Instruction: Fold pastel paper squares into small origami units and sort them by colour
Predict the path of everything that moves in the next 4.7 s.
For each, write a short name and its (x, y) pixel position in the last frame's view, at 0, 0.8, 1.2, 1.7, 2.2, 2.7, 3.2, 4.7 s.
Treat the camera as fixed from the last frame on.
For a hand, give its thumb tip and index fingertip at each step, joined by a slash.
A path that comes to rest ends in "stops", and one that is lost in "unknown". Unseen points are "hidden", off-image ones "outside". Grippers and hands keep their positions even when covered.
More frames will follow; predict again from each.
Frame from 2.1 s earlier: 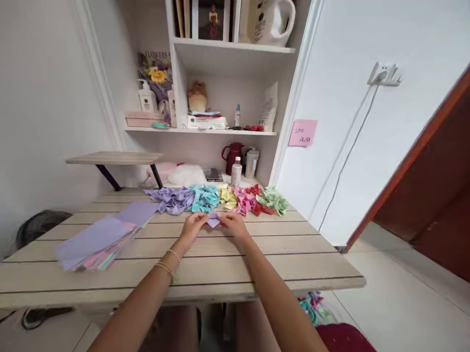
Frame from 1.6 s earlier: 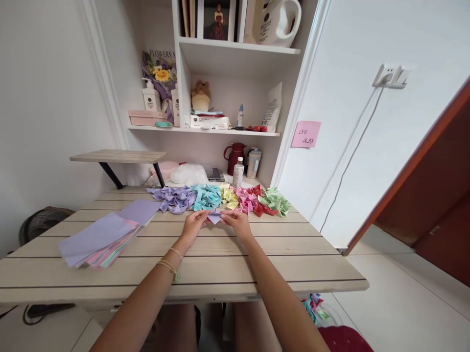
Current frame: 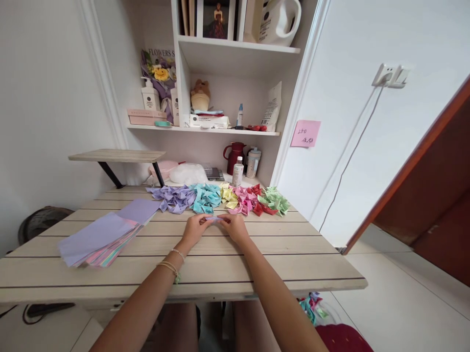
left hand: (214, 222)/(214, 219) (216, 223)/(214, 226) (215, 221)/(214, 227) (217, 226)/(216, 229) (217, 225)/(218, 226) (212, 217)/(211, 220) stops
right hand: (219, 221)/(216, 218) (217, 228)/(217, 229) (217, 225)/(216, 225) (218, 227)/(216, 227) (217, 227)/(215, 226) (217, 218)/(215, 224) (217, 222)/(213, 219) (221, 221)/(217, 218)

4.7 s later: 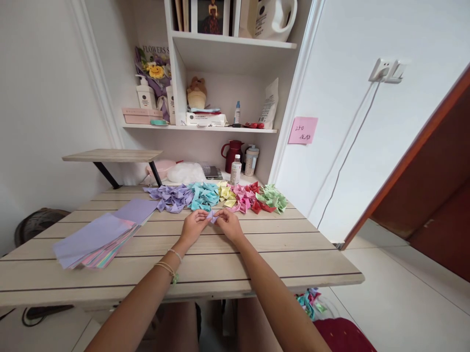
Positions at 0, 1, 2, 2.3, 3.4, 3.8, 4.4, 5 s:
small folded purple origami unit: (212, 217) (211, 222) (213, 217) (211, 221) (205, 207) hidden hidden hidden
purple paper square: (91, 239) (91, 239) (91, 239) (91, 239) (91, 239) (91, 239) (88, 243) (122, 226)
left hand: (212, 220)/(208, 215) (211, 220)/(212, 222) (210, 217)/(210, 213) (213, 220)/(211, 216) (193, 209)/(199, 211) (200, 210)/(204, 214) (201, 211)/(206, 215) (207, 212)/(210, 216)
right hand: (218, 220)/(215, 217) (214, 221)/(214, 223) (216, 219)/(217, 221) (214, 220)/(214, 221) (212, 209)/(213, 207) (158, 219)/(156, 200) (128, 232)/(129, 235) (139, 211)/(138, 211)

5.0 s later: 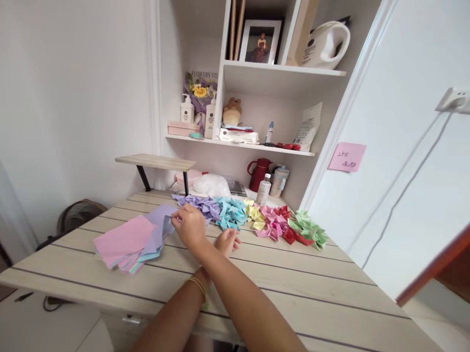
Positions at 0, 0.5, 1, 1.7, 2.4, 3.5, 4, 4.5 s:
purple paper square: (159, 230) (139, 222) (229, 232) (247, 229) (246, 229) (237, 225) (245, 233) (247, 231)
light blue paper square: (152, 252) (138, 215) (141, 231) stops
right hand: (175, 217)/(174, 217) (154, 236)/(157, 237) (250, 227)/(247, 227) (260, 237)/(254, 236) (257, 240)/(253, 235) (249, 244)/(245, 235) (249, 242)/(251, 227) (254, 236)/(255, 224)

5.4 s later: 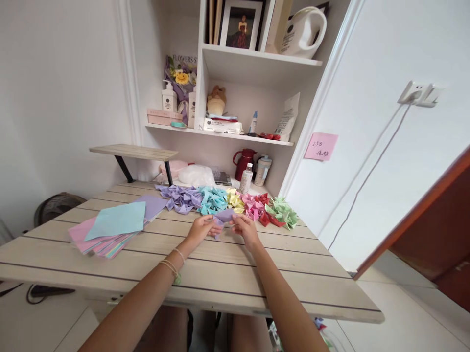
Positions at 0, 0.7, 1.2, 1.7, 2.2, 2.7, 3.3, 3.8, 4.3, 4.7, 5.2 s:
purple paper square: (223, 218) (223, 222) (225, 222) (224, 222) (225, 234) (218, 236) (224, 232) (221, 226) stops
left hand: (220, 221)/(218, 222) (220, 226)/(214, 212) (221, 224)/(219, 221) (219, 222)/(219, 219) (220, 223)/(220, 223) (219, 225)/(217, 221) (220, 228)/(218, 222) (222, 231)/(220, 221) (221, 228)/(220, 222) (221, 226)/(221, 225) (222, 226)/(221, 227)
right hand: (234, 217)/(232, 219) (229, 222)/(228, 216) (229, 222)/(228, 220) (230, 221)/(230, 216) (225, 232)/(221, 223) (225, 234)/(223, 230) (228, 223)/(231, 224) (223, 232)/(224, 220) (225, 228)/(225, 221) (227, 223)/(226, 223) (228, 221)/(227, 227)

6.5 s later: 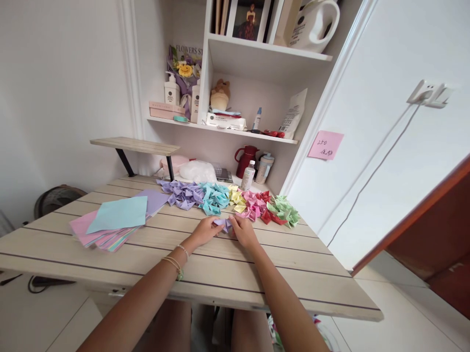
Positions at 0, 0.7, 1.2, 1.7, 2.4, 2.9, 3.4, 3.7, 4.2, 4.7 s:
left hand: (226, 227)/(225, 227) (226, 228)/(224, 228) (226, 228)/(225, 226) (224, 226)/(223, 222) (221, 216)/(220, 219) (222, 224)/(222, 217) (221, 219)/(224, 214) (221, 217)/(221, 217) (219, 217)/(217, 216) (224, 226)/(222, 217)
right hand: (231, 217)/(231, 228) (230, 218)/(229, 228) (231, 217)/(231, 228) (231, 216)/(229, 227) (228, 219)/(225, 221) (230, 219)/(226, 223) (231, 221)/(228, 214) (232, 217)/(231, 219) (224, 226)/(226, 217) (227, 226)/(225, 216)

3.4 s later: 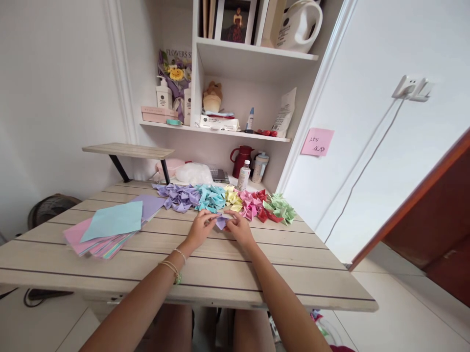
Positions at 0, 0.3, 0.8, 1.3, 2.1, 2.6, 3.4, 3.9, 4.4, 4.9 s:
left hand: (217, 221)/(220, 216) (217, 218)/(218, 218) (215, 219)/(213, 217) (220, 227)/(218, 219) (220, 221)/(219, 223) (220, 225)/(222, 224) (220, 221)/(217, 218) (220, 225)/(216, 217) (221, 228)/(219, 223) (219, 226)/(219, 230)
right hand: (227, 222)/(224, 215) (228, 218)/(227, 219) (220, 227)/(222, 219) (223, 227)/(221, 217) (223, 224)/(219, 224) (223, 224)/(218, 222) (225, 227)/(222, 219) (224, 224)/(221, 221) (222, 225)/(220, 225) (221, 229)/(221, 230)

